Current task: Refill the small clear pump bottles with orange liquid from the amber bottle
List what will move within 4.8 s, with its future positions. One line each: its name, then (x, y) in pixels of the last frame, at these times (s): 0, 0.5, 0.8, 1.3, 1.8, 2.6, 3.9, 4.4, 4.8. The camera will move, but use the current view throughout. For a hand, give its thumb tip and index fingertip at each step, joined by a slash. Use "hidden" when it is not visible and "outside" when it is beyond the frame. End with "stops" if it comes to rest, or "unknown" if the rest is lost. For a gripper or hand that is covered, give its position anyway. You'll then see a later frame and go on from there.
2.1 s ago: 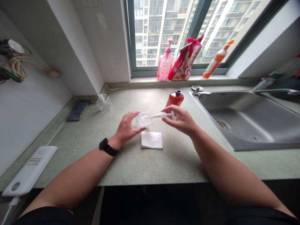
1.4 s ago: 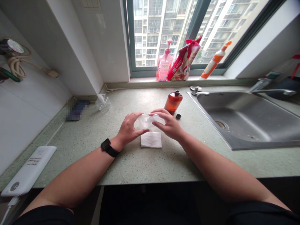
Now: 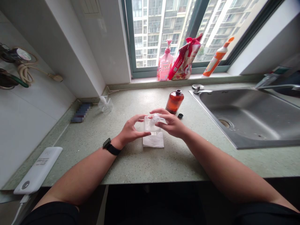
small clear square bottle: (150, 124) (146, 118) (150, 123) (146, 117) (149, 122) (150, 123) (200, 96) (188, 103) (188, 104)
white pump head with tube: (156, 118) (148, 114) (155, 118) (148, 114) (155, 117) (157, 118) (216, 85) (194, 94) (194, 94)
left hand: (152, 134)/(148, 116) (148, 127)/(142, 112) (151, 132)/(146, 115) (147, 127)/(141, 111) (150, 132)/(146, 114) (154, 133)/(148, 117) (145, 123)/(146, 116) stops
right hand: (154, 125)/(149, 121) (161, 117)/(157, 115) (157, 123)/(150, 116) (163, 118)/(156, 114) (156, 124)/(151, 119) (151, 124)/(154, 121) (208, 90)/(208, 87) (189, 97)/(190, 96) (191, 97)/(195, 94)

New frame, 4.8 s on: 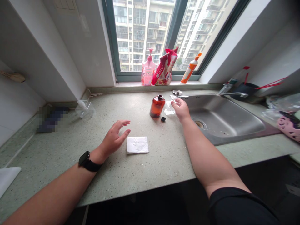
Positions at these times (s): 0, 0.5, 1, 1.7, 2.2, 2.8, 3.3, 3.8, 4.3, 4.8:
small clear square bottle: (86, 111) (86, 111) (81, 110) (99, 111) (119, 125) (123, 128) (120, 123) (119, 123) (120, 123) (121, 126)
white pump head with tube: (81, 104) (81, 104) (76, 106) (102, 104) (124, 117) (128, 121) (123, 117) (122, 117) (124, 118) (127, 120)
left hand: (129, 130)/(130, 123) (123, 126)/(124, 119) (87, 111)/(77, 104) (106, 115)/(93, 105) (128, 131)/(117, 119) (130, 136)/(121, 123) (124, 130)/(115, 118) (125, 130)/(115, 118) (126, 131)/(117, 119) (128, 133)/(119, 121)
right hand: (172, 101)/(175, 99) (171, 103)/(169, 100) (143, 125)/(139, 125) (142, 121)/(140, 117) (121, 122)/(126, 118) (126, 124)/(129, 122) (131, 120)/(134, 116) (134, 116)/(136, 113) (133, 118)/(137, 110) (129, 122)/(133, 113)

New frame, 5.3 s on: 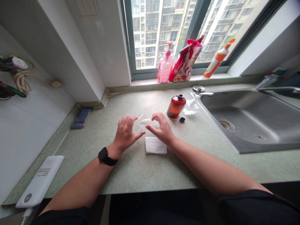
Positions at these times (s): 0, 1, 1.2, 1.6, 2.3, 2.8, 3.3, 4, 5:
white pump head with tube: (148, 121) (160, 121) (172, 114) (198, 117) (199, 121) (198, 122) (197, 119) (198, 120) hidden
left hand: (145, 132)/(138, 120) (140, 128)/(134, 116) (142, 131)/(137, 118) (143, 131)/(138, 119) (143, 131)/(137, 119) (143, 131)/(137, 119) (143, 131)/(137, 119) (143, 130)/(137, 119) (141, 129)/(135, 117)
right hand: (146, 126)/(152, 122) (160, 124)/(161, 121) (171, 119)/(172, 115) (195, 121)/(194, 118) (198, 124)/(197, 122) (196, 123)/(196, 122) (194, 120)/(193, 118) (195, 122)/(195, 117) (170, 111)/(182, 98)

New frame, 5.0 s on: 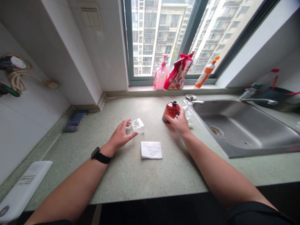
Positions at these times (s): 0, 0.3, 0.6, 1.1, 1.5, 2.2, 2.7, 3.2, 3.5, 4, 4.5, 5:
small clear square bottle: (136, 128) (136, 127) (136, 127) (138, 126) (138, 127) (139, 128) (139, 128) (140, 128) stops
amber bottle: (171, 112) (170, 113) (164, 111) (154, 115) (155, 116) (155, 117) (155, 117) (156, 116) stops
left hand: (137, 133)/(132, 121) (137, 136)/(132, 123) (137, 134)/(132, 124) (138, 135)/(133, 121) (140, 136)/(134, 122) (142, 136)/(137, 123) stops
right hand: (165, 116)/(176, 105) (164, 117)/(171, 109) (158, 117)/(165, 106) (152, 122)/(156, 110) (156, 122)/(155, 109) (160, 120)/(155, 109) (160, 120)/(154, 110) stops

